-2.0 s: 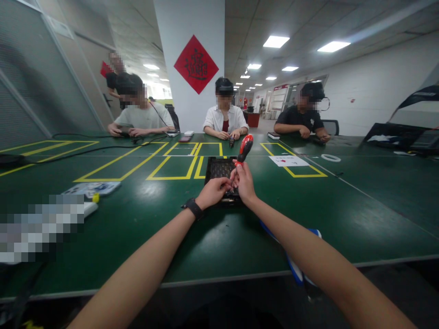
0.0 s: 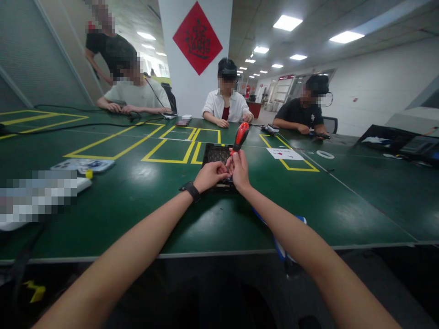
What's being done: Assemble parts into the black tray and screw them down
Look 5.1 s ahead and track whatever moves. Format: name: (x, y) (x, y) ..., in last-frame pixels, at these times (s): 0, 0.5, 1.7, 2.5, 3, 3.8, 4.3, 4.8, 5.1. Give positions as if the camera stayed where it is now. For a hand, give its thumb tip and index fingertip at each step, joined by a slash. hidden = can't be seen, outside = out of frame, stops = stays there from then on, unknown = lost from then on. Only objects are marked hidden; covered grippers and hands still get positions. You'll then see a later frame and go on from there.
red and black screwdriver: (237, 146) (239, 146) (239, 148) (250, 150) (252, 149) (242, 147) (236, 148) (252, 148) (250, 150)
left hand: (230, 176)/(226, 174) (228, 175)/(229, 176) (217, 167)/(225, 166) (223, 171)/(224, 168) (221, 168)/(224, 168) (220, 168)/(223, 171) (219, 168)/(222, 171) (219, 159)/(222, 169) (227, 163)/(227, 178)
right hand: (237, 153)/(231, 151) (236, 152)/(231, 151) (235, 154)/(235, 155) (246, 153)/(242, 152) (247, 153)/(244, 151) (237, 154)/(235, 150) (233, 156)/(229, 149) (249, 154)/(244, 151) (249, 154)/(243, 154)

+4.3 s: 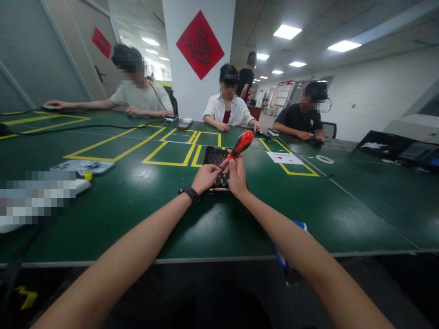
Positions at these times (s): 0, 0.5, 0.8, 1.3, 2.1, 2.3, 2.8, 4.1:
red and black screwdriver: (236, 152) (253, 152) (250, 154) (245, 153) (245, 153) (245, 153) (245, 151) (241, 149)
left hand: (219, 171)/(222, 174) (220, 162)/(222, 173) (227, 167)/(227, 182) (230, 169)/(228, 185) (230, 170)/(227, 186) (229, 169)/(227, 184) (231, 182)/(228, 181) (230, 182)/(227, 181)
right hand: (233, 160)/(229, 153) (249, 158)/(244, 155) (249, 158)/(243, 158) (244, 157)/(239, 158) (244, 157)/(238, 158) (244, 157)/(239, 158) (242, 157)/(238, 156) (236, 158)/(234, 155)

